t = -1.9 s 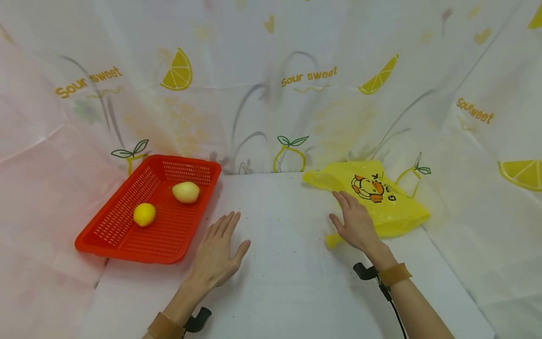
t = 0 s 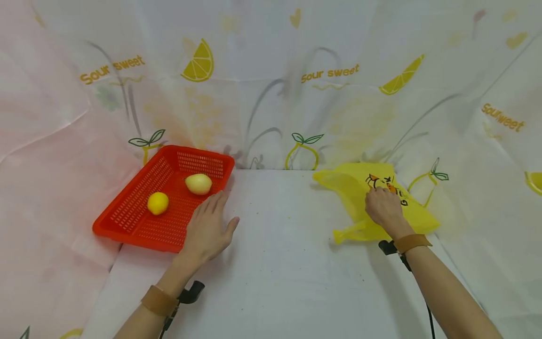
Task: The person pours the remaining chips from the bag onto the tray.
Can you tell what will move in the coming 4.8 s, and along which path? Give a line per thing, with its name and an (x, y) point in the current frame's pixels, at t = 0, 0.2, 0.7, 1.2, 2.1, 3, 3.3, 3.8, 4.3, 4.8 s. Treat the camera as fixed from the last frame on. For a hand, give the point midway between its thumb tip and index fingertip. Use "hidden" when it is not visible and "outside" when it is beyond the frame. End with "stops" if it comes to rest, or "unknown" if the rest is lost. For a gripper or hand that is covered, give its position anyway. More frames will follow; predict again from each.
red plastic basket: (166, 200) (166, 200) (166, 200) (168, 201) (186, 205) (194, 207) (196, 210) (199, 213) (199, 218) (199, 218)
yellow plastic bag: (377, 202) (377, 202) (378, 202) (378, 202) (371, 203) (363, 205) stops
left hand: (228, 207) (222, 201) (216, 197) (214, 201) (225, 222) (226, 232) (225, 237) (226, 242) (231, 228) (233, 203)

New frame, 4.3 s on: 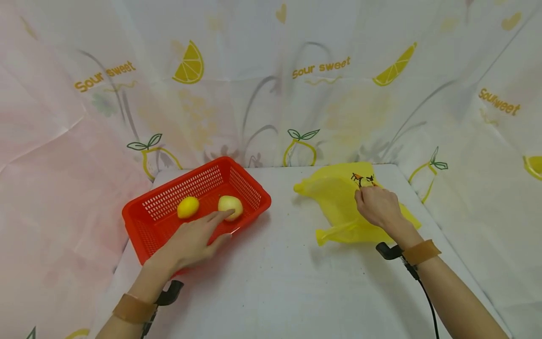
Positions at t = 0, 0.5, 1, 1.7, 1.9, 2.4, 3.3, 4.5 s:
yellow plastic bag: (354, 202) (356, 202) (356, 202) (355, 203) (356, 204) (357, 203) (343, 210) (340, 213)
pale yellow pear: (230, 207) (230, 207) (230, 207) (230, 207) (233, 211) (235, 212) (229, 213) (240, 198)
left hand: (227, 226) (228, 202) (225, 198) (233, 210) (235, 213) (233, 217) (229, 216) (239, 204)
right hand: (359, 199) (359, 198) (362, 198) (363, 198) (363, 199) (365, 197) (353, 207) (350, 208)

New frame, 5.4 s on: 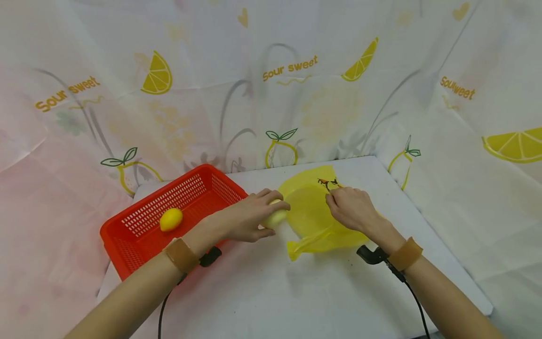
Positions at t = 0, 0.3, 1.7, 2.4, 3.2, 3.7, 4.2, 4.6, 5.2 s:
pale yellow pear: (275, 213) (284, 217) hidden hidden (307, 220) stops
left hand: (277, 224) (287, 225) (312, 227) (313, 227) (278, 217) (236, 204) (190, 198) (174, 207) (177, 215)

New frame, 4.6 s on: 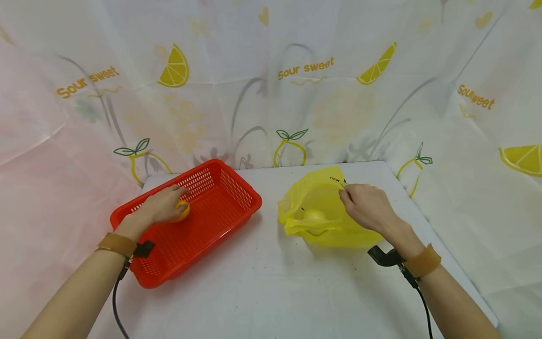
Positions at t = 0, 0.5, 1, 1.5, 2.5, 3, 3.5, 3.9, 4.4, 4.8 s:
yellow lemon: (180, 210) (182, 209) (184, 212) (186, 212) (224, 196) (253, 199) (273, 201) (297, 210) (322, 214) hidden
left hand: (183, 200) (185, 208) (188, 213) (188, 213) (227, 197) (255, 204) (275, 207) (299, 217) (321, 227) (330, 221)
right hand: (343, 199) (346, 200) (346, 201) (342, 206) (339, 210) (340, 210) (339, 208) (340, 208) stops

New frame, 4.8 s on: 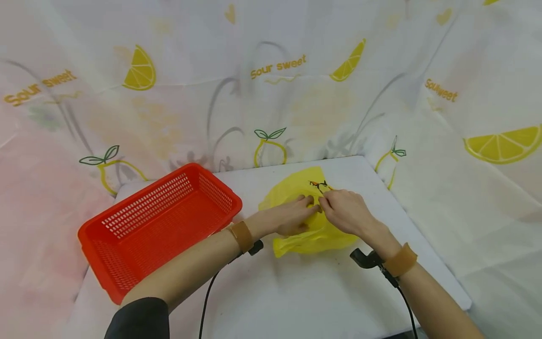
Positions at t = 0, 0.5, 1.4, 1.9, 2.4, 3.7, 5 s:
left hand: (310, 219) (307, 220) (286, 220) (260, 211) (257, 207) (281, 219) (293, 218)

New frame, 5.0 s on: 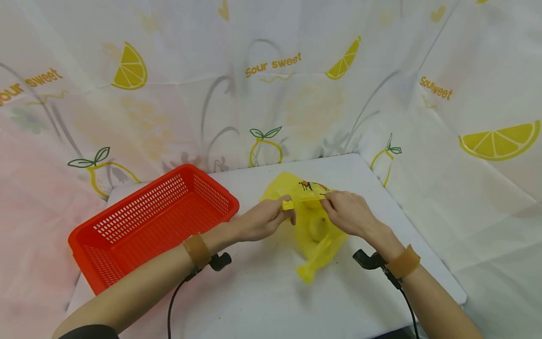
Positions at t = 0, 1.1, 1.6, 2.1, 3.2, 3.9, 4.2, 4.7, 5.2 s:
yellow plastic bag: (311, 219) (315, 219) (314, 218) (315, 217) (310, 211) (300, 216) (297, 226) stops
left hand: (291, 219) (284, 213) (281, 214) (281, 214) (274, 205) (272, 191) (273, 189) (282, 188) (294, 190)
right hand: (324, 207) (303, 250) (300, 284) (314, 290) (310, 239) (317, 207) (320, 200) (313, 195) (298, 189)

